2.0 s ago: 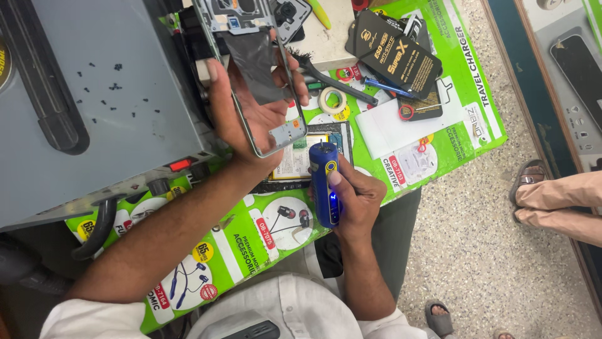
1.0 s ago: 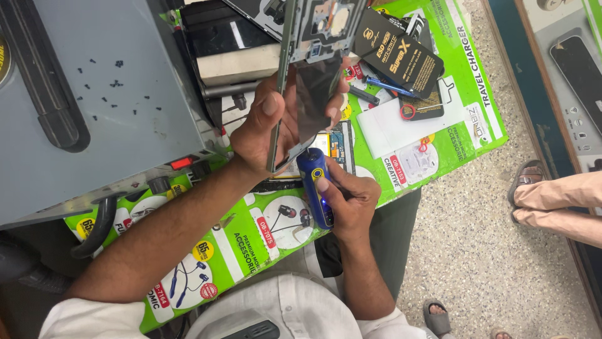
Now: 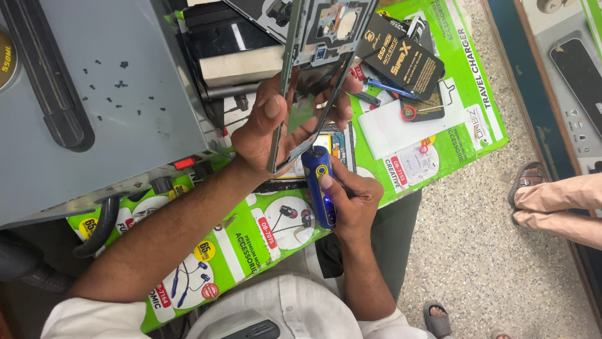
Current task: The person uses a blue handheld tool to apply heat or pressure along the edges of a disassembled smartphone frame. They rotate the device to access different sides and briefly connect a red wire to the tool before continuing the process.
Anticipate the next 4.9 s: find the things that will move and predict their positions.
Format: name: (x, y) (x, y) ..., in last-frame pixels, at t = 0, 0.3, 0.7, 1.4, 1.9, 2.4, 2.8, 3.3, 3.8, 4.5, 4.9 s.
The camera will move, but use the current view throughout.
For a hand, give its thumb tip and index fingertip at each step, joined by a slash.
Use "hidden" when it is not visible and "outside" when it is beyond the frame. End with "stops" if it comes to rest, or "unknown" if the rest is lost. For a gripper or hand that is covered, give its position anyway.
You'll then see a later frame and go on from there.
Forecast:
smartphone frame: (317, 77) (315, 75) (303, 67) (307, 70) (319, 83) (334, 87) (311, 68) (300, 68) (299, 66) (306, 65) (301, 62)
left hand: (273, 107)/(333, 75) (271, 102)/(332, 73) (260, 82)/(328, 74) (266, 93)/(329, 75) (278, 117)/(337, 99) (289, 131)/(344, 83) (266, 78)/(338, 70) (256, 61)/(328, 67) (257, 60)/(325, 67) (264, 58)/(327, 70) (262, 58)/(324, 67)

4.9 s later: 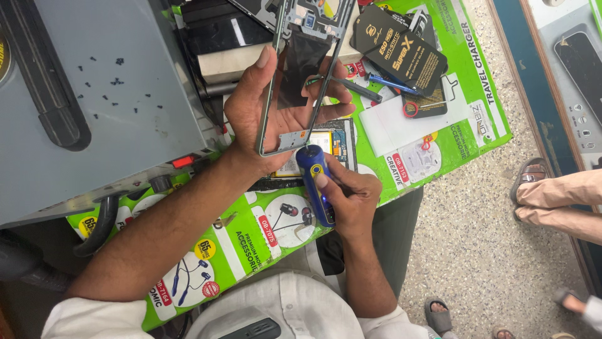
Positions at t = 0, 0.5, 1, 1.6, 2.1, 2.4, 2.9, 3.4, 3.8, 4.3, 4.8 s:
smartphone frame: (302, 58) (314, 64) (318, 67) (319, 66) (322, 81) (345, 112) (364, 113) (298, 74) (318, 81) (337, 88) (338, 93)
blue handheld rotary tool: (317, 185) (316, 184) (316, 184) (317, 185) (350, 181) (357, 178) (362, 173) (327, 191) (304, 199) (310, 196) (311, 197)
left hand: (262, 53)/(326, 63) (277, 57)/(330, 63) (288, 57)/(338, 69) (287, 53)/(339, 69) (291, 46)/(343, 67) (333, 80)/(369, 119) (339, 116)/(348, 105) (258, 103)/(281, 98) (272, 109)/(293, 106) (282, 119)/(301, 118) (287, 122)/(304, 122)
right hand: (322, 178)/(324, 156) (319, 178)/(323, 155) (318, 178)/(324, 156) (320, 179)/(324, 157) (351, 176)/(339, 152) (338, 174)/(358, 148) (350, 159)/(370, 146) (330, 188)/(341, 152) (300, 198)/(295, 165) (307, 190)/(302, 159) (309, 193)/(300, 162)

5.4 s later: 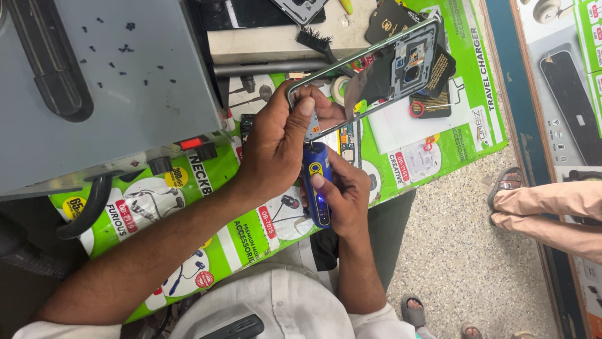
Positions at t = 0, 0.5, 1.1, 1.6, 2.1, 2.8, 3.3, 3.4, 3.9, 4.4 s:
smartphone frame: (364, 79) (365, 80) (376, 87) (370, 78) (369, 76) (368, 81) (380, 92) (380, 90) (365, 77) (361, 78)
left hand: (307, 102)/(324, 103) (310, 102)/(325, 105) (319, 115)/(329, 111) (312, 109)/(327, 107) (309, 108)/(324, 104) (312, 109)/(324, 110) (324, 123)/(334, 116) (324, 121)/(333, 114) (309, 106)/(324, 107) (304, 99)/(325, 87)

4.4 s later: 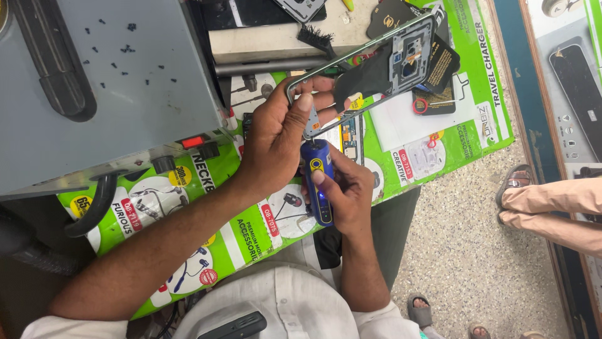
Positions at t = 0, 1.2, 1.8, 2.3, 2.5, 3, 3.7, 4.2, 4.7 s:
smartphone frame: (362, 75) (369, 81) (372, 83) (370, 83) (366, 82) (372, 84) (407, 119) (355, 72) (367, 81)
left hand: (305, 96)/(326, 84) (313, 104)/(333, 88) (317, 107)/(336, 87) (313, 104)/(335, 88) (309, 98)/(333, 86) (318, 108)/(338, 89) (335, 145)/(349, 113) (300, 94)/(321, 86) (311, 103)/(329, 93)

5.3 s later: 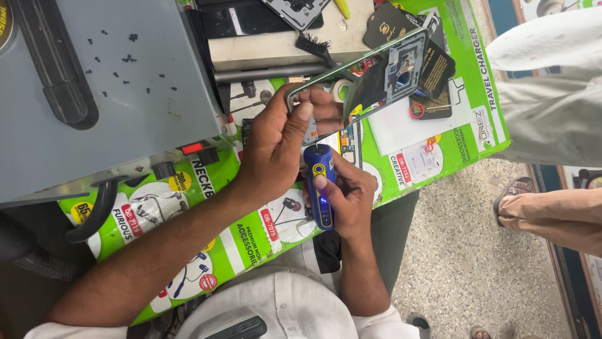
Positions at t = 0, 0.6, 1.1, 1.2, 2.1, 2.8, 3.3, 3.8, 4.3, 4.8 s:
smartphone frame: (357, 87) (374, 97) (383, 106) (397, 118) (353, 90) (367, 79) (375, 90) (372, 86) (372, 87) (364, 75)
left hand: (306, 104)/(325, 96) (325, 124)/(338, 110) (326, 131)/(342, 111) (327, 143)/(342, 117) (305, 107)/(320, 108) (311, 115)/(320, 109) (319, 121)/(326, 113) (319, 122)/(324, 117) (319, 124)/(326, 120) (303, 109)/(316, 108)

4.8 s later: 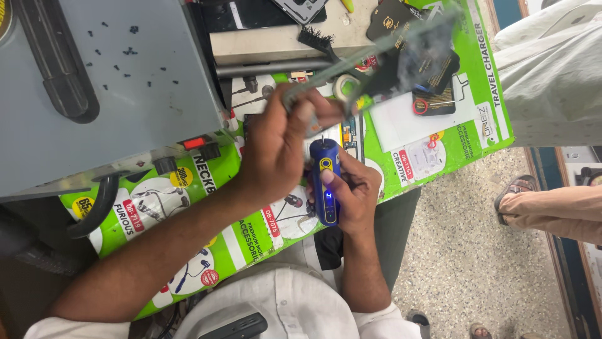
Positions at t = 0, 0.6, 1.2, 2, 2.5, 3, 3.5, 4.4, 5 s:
smartphone frame: (369, 71) (374, 88) (375, 90) (364, 85) (369, 85) (369, 85) (369, 85) (367, 84) (374, 92)
left hand: (306, 106)/(319, 105) (319, 112)/(328, 109) (319, 114)/(328, 105) (308, 99)/(323, 100) (315, 110)/(326, 107) (317, 112)/(325, 108) (315, 113)/(326, 110) (318, 116)/(327, 112) (323, 123)/(328, 109)

